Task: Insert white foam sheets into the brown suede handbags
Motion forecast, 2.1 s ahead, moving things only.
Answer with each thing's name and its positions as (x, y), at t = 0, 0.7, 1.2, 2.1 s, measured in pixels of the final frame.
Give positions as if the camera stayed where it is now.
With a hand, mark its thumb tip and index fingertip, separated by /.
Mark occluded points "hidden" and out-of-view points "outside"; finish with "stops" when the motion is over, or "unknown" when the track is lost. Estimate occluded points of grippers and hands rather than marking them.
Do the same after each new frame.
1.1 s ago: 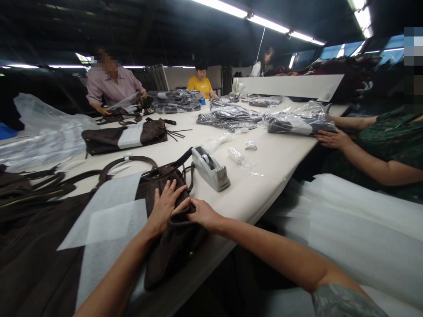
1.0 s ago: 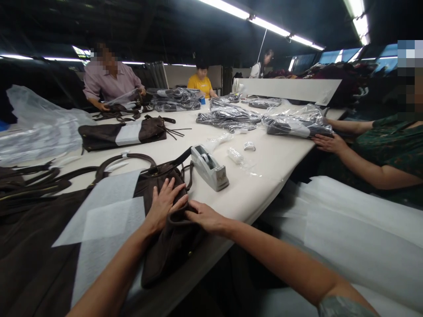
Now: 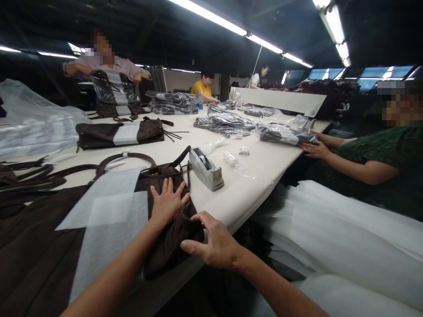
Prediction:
brown suede handbag: (99, 231) (98, 231) (103, 222) (105, 228)
right hand: (185, 242)/(189, 225) (181, 244)/(174, 231) (167, 169)/(165, 172) (208, 165)/(211, 167)

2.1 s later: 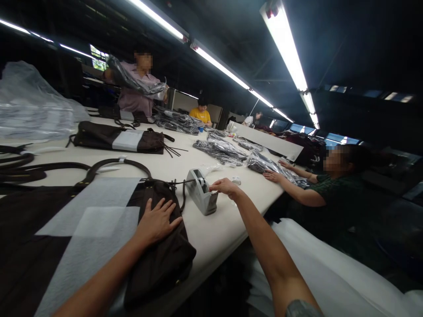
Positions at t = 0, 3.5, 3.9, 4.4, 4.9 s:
brown suede handbag: (86, 242) (37, 275) (57, 268) (48, 273) (50, 274)
white foam sheet: (93, 231) (93, 259) (95, 258) stops
left hand: (179, 217)/(176, 204) (86, 225)/(92, 227) (100, 226)/(91, 236) (101, 227)/(92, 233) (107, 229)/(120, 225)
right hand: (208, 190)/(210, 192) (131, 229)/(144, 198) (129, 239)/(156, 200) (121, 244)/(148, 203) (125, 248)/(148, 207)

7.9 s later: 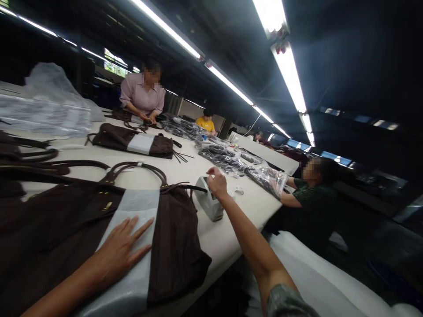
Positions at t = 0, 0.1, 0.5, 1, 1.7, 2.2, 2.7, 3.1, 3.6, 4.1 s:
brown suede handbag: (99, 242) (108, 238) (115, 231) (115, 232) (78, 263) (79, 266) (77, 259) (93, 254) (111, 239) (109, 240)
white foam sheet: (127, 247) (129, 239) (132, 235) (129, 236) (124, 255) (126, 256) (126, 252) (129, 253) (132, 242) (130, 244)
piece of clear tape: (206, 177) (219, 179) (217, 195) (227, 204) (149, 208) (137, 217) (135, 221) hidden hidden hidden
piece of clear tape: hidden hidden hidden hidden hidden hidden hidden hidden (218, 197) (225, 206)
left hand: (148, 245)/(149, 223) (146, 245)/(145, 221) (142, 244)/(141, 224) (141, 244)/(140, 225) (148, 245)/(144, 227) (143, 249)/(144, 226) (141, 251)/(145, 227) (143, 249)/(145, 227) (138, 243)/(142, 227) (138, 243)/(142, 227)
right hand: (209, 179)/(206, 174) (221, 180)/(221, 178) (217, 195)/(219, 199) (227, 203)/(228, 208) (149, 198)/(150, 201) (135, 206)/(136, 208) (128, 227)/(141, 223) (176, 198)/(181, 200) (218, 197)/(221, 199) (226, 207)/(227, 212)

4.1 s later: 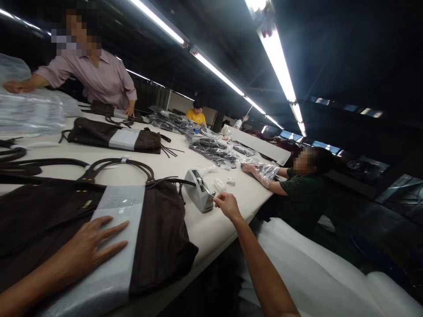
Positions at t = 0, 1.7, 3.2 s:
brown suede handbag: (86, 240) (53, 263) (43, 264)
white foam sheet: (111, 242) (104, 253) (77, 256)
left hand: (120, 240)/(125, 224) (112, 255)/(119, 238) outside

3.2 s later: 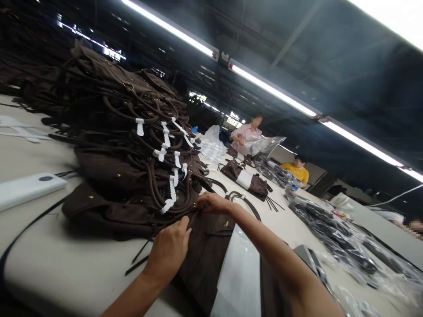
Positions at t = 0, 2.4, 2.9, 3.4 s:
brown suede handbag: (225, 260) (221, 283) (237, 176) (245, 173)
white foam sheet: (239, 273) (242, 307) (253, 190) (245, 175)
right hand: (202, 216)/(200, 213) outside (304, 202)/(303, 198) (265, 199)/(268, 196)

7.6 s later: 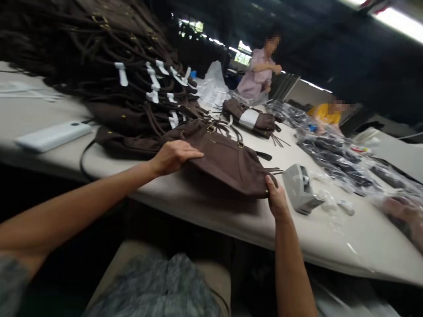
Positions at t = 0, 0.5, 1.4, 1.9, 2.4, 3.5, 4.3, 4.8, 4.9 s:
brown suede handbag: (221, 163) (212, 165) (214, 179) (217, 176) (216, 175) (211, 169) (219, 167) (218, 173) (216, 171)
left hand: (188, 159)/(201, 158) (178, 174)/(190, 173) (182, 157)/(179, 146) (182, 165)/(179, 159) (176, 150)/(172, 157) (177, 164)/(176, 161) (182, 142)/(175, 145) (182, 153)/(177, 157) (182, 152)/(176, 154)
right hand: (262, 174)/(261, 172) (255, 183)/(256, 183) (265, 197)/(263, 195) (266, 197)/(267, 195) (272, 196)/(270, 197) (270, 199)/(273, 196) (266, 206)/(269, 194) (274, 188)/(270, 187) (272, 190)/(267, 186)

